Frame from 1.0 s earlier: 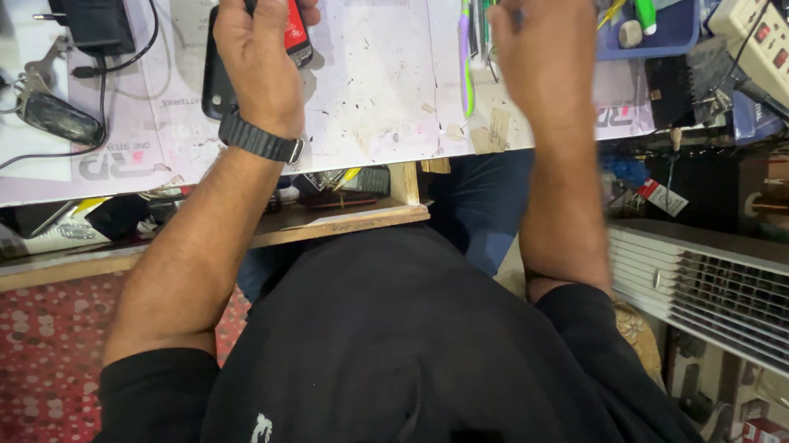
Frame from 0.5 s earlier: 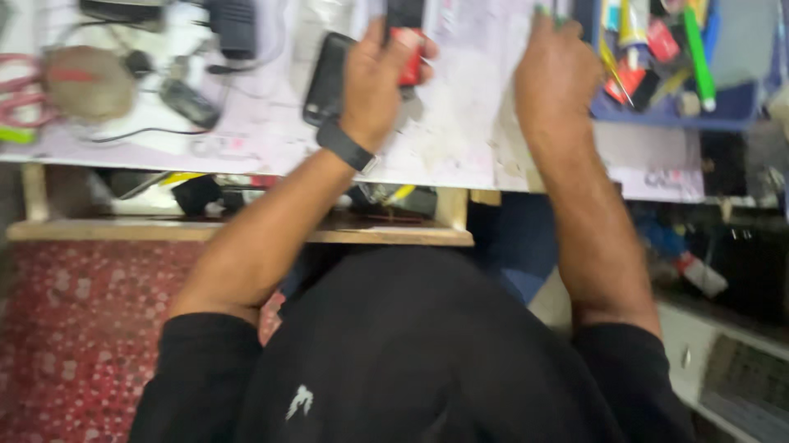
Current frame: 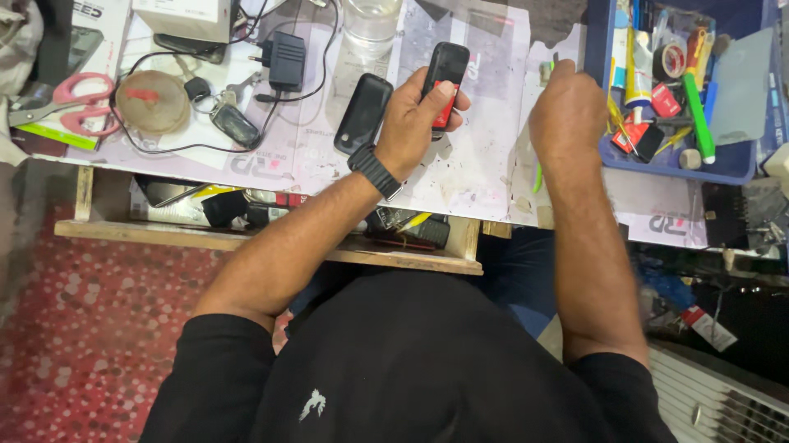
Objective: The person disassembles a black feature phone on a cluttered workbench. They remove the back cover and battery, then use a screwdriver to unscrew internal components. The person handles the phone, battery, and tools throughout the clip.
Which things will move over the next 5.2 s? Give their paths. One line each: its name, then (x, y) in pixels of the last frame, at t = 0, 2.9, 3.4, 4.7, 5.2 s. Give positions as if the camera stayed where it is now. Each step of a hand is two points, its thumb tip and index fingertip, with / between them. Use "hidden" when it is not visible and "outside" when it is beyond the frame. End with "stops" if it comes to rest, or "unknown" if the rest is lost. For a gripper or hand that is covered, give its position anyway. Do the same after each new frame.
black feature phone: (443, 86) (442, 123) (443, 121) (452, 131) (454, 134)
red phone battery: (444, 105) (442, 122) (441, 123) (449, 138) (451, 141)
metal tweezers: hidden hidden (530, 111) (483, 113) (485, 116)
left hand: (447, 83)/(456, 86) (431, 91)/(455, 108) (432, 90)/(457, 101) (447, 100)/(464, 128) (453, 103)/(463, 138)

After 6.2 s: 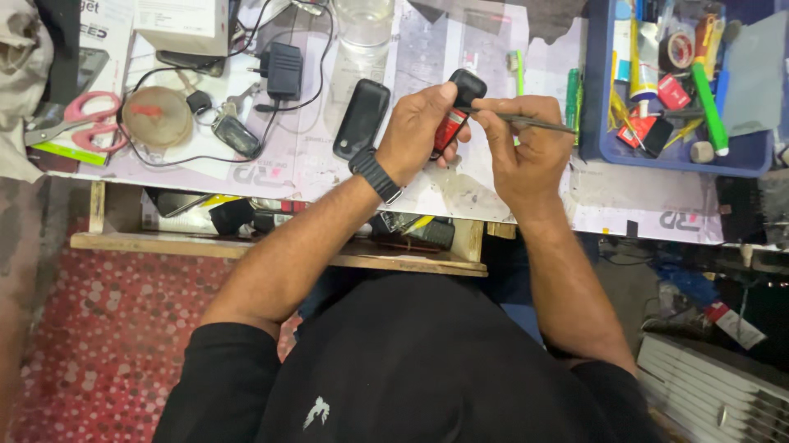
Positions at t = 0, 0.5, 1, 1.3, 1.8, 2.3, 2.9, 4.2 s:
black feature phone: (455, 111) (456, 110) (457, 114) (454, 125) (451, 139) (454, 142) (450, 142) (447, 140)
red phone battery: (449, 129) (451, 127) (453, 134) (448, 142) (444, 151) stops
metal tweezers: (520, 119) (526, 121) (531, 128) (525, 124) (513, 126) (497, 134) (491, 135) (528, 144)
left hand: (445, 88)/(470, 107) (447, 90)/(469, 107) (454, 97)/(472, 110) (449, 101)/(467, 116) (443, 115)/(465, 133) (447, 117)/(459, 151) (446, 117)/(459, 140) (447, 112)/(459, 129)
right hand: (483, 112)/(498, 106) (492, 116)/(493, 106) (500, 113)/(494, 117) (502, 111)/(495, 120) (504, 121)/(496, 128) (508, 121)/(488, 135) (498, 122)/(476, 139) (534, 116)/(512, 122)

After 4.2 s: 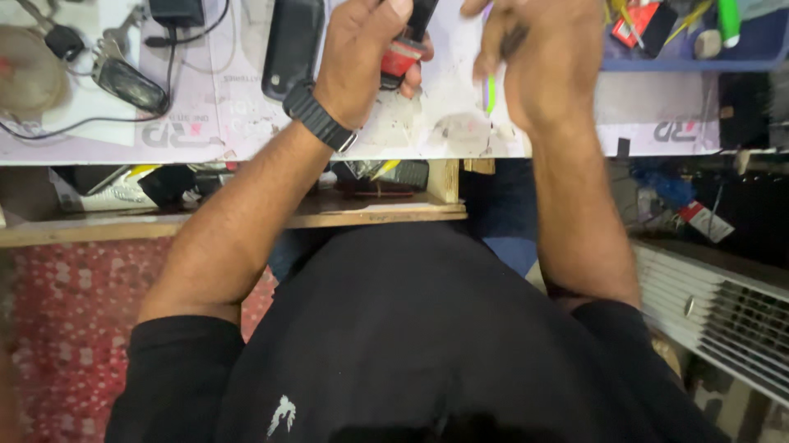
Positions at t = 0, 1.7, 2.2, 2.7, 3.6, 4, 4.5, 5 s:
black feature phone: (406, 43) (232, 17) (145, 83) (239, 79) (420, 49) stops
black phone back cover: (286, 41) (286, 41) (269, 68) (319, 61) (360, 55) (326, 70) (314, 78) (314, 86)
red phone battery: (401, 58) (268, 31) (302, 52) (333, 71) (356, 54) (328, 91) (309, 84) (346, 53)
metal tweezers: (512, 41) outside hidden hidden outside outside (521, 23) (521, 23)
left hand: outside/(419, 27) outside (63, 39)/(125, 48) (192, 43)/(230, 55) (388, 73)/(338, 14) (332, 119)/(326, 52) (348, 116)/(298, 50) (348, 119)/(301, 46)
right hand: outside/(490, 8) (420, 30)/(428, 23) (327, 67)/(289, 44) (355, 69)/(364, 37) outside (497, 12)/(512, 1) (331, 93)/(311, 44) (370, 27)/(373, 26)

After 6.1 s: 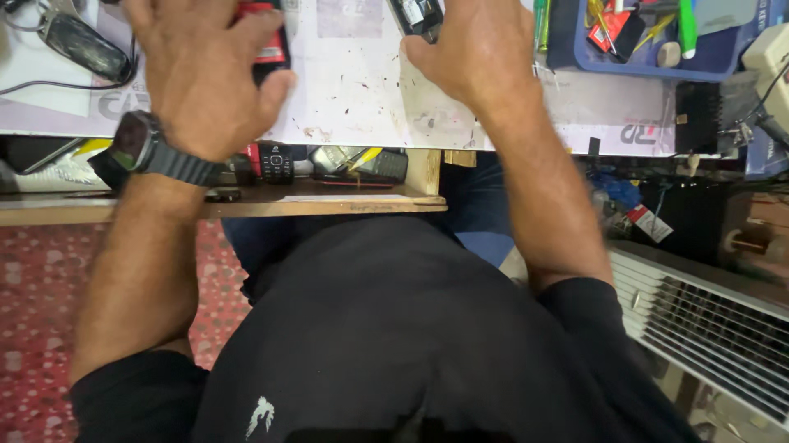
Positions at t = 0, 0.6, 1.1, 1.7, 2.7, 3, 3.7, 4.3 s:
black phone back cover: (264, 33) (226, 5) stops
red phone battery: (265, 34) (223, 23) stops
left hand: (276, 84)/(267, 36) (360, 43)/(365, 29) (357, 38)/(351, 41) (458, 129)/(470, 99) (492, 153)/(500, 114) outside (398, 5)/(393, 2) (401, 4)/(393, 7)
right hand: (408, 42)/(438, 0) (472, 25)/(486, 10) (515, 7)/(512, 6) (337, 260)/(308, 191) (482, 97)/(471, 74) unknown

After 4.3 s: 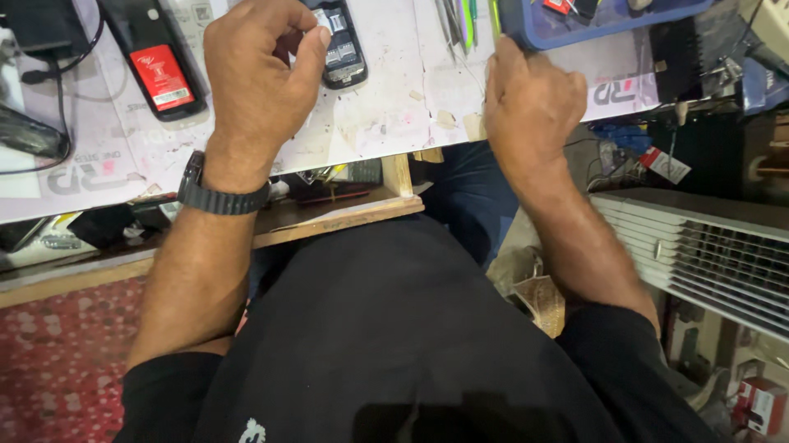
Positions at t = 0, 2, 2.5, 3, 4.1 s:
black feature phone: (338, 37) hidden (326, 45) (316, 61) (326, 34)
yellow-green precision screwdriver: (496, 22) (366, 98) (465, 9) hidden (409, 38)
right hand: (496, 66)/(502, 51) (374, 98)/(370, 92) (416, 11)/(401, 29) (380, 18)/(376, 51) (370, 33)/(361, 20)

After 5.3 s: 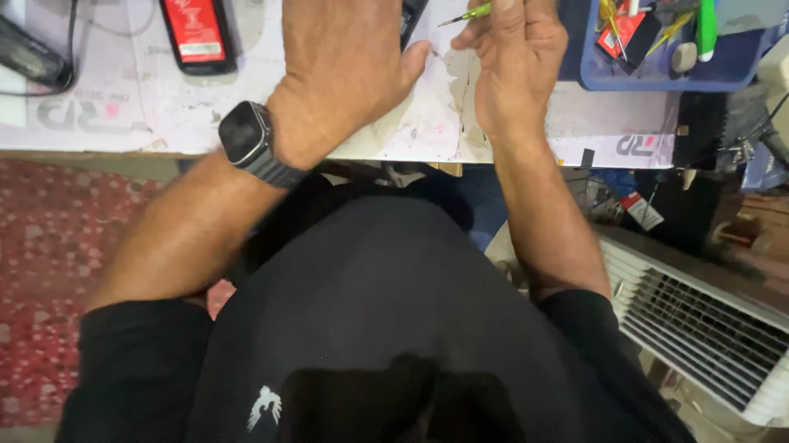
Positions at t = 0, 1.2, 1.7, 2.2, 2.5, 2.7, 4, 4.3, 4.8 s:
yellow-green precision screwdriver: (478, 12) (496, 20) (490, 18) (461, 16) (463, 24) (452, 18) (439, 13) (446, 16) (450, 17)
right hand: outside (486, 36)/outside (472, 31)/outside (450, 26)/outside (440, 51)/(477, 6) (448, 29)/outside (443, 27)/outside (446, 16)/outside (447, 24)/outside

